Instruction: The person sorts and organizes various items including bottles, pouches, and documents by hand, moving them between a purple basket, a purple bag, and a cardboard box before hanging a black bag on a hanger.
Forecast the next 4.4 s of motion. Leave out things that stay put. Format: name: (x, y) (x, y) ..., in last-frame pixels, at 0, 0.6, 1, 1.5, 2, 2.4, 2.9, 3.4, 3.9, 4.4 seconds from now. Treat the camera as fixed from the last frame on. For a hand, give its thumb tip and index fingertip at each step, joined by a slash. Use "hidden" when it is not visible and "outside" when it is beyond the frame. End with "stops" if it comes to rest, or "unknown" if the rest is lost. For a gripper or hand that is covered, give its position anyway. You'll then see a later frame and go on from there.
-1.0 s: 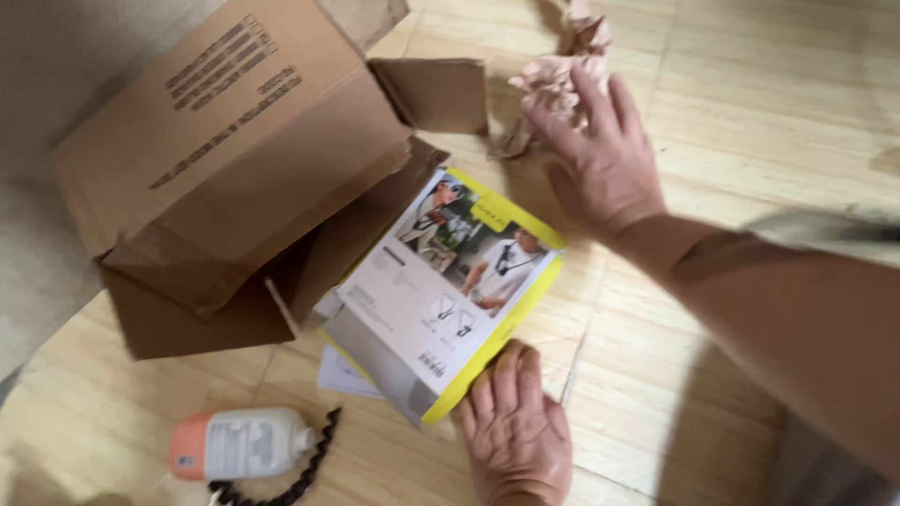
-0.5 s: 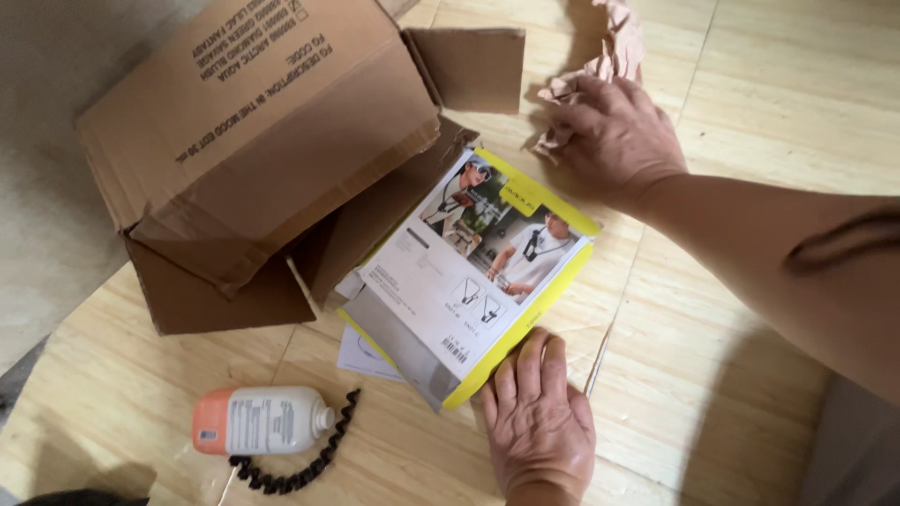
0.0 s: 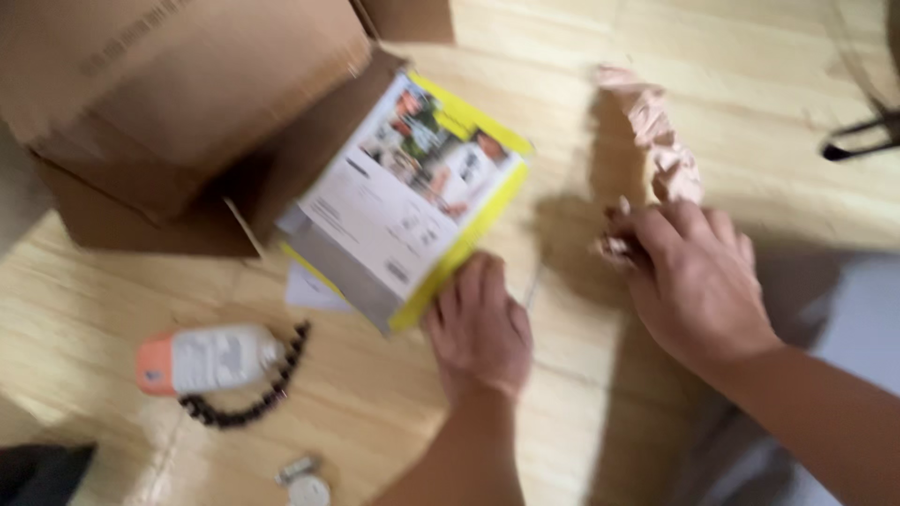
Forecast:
crumpled pinkish-brown packing paper: (664, 162) (607, 390) (592, 395) outside hidden outside outside outside outside outside
left hand: (512, 302)/(496, 261) (480, 331)/(479, 301) outside outside outside outside outside outside outside outside
right hand: (628, 260)/(621, 227) (611, 482)/(616, 450) (598, 436)/(626, 401) outside unknown

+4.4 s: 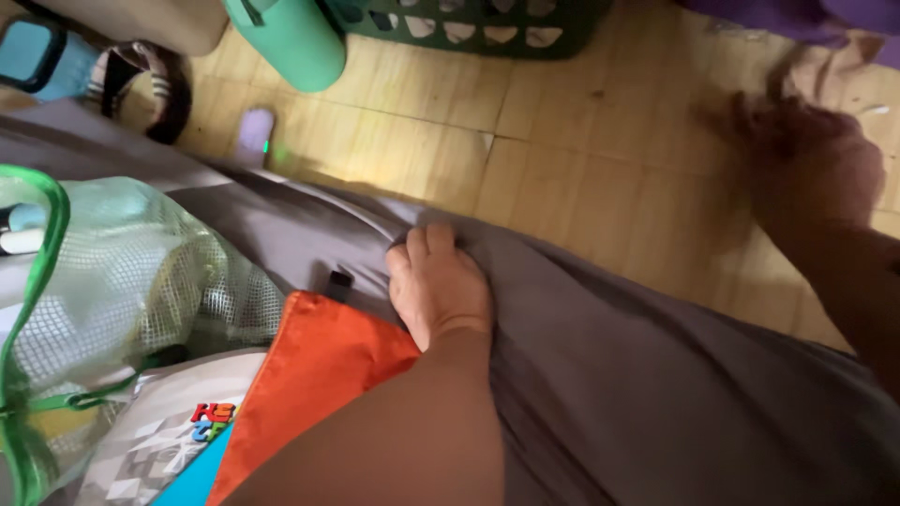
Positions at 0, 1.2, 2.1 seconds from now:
crumpled pinkish-brown packing paper: (813, 79) (527, 118) outside
left hand: (457, 248)/(450, 233) (492, 235)/(483, 207) (674, 187)/(662, 157)
right hand: (743, 123)/(720, 113) (502, 194)/(492, 169) outside/(871, 177)

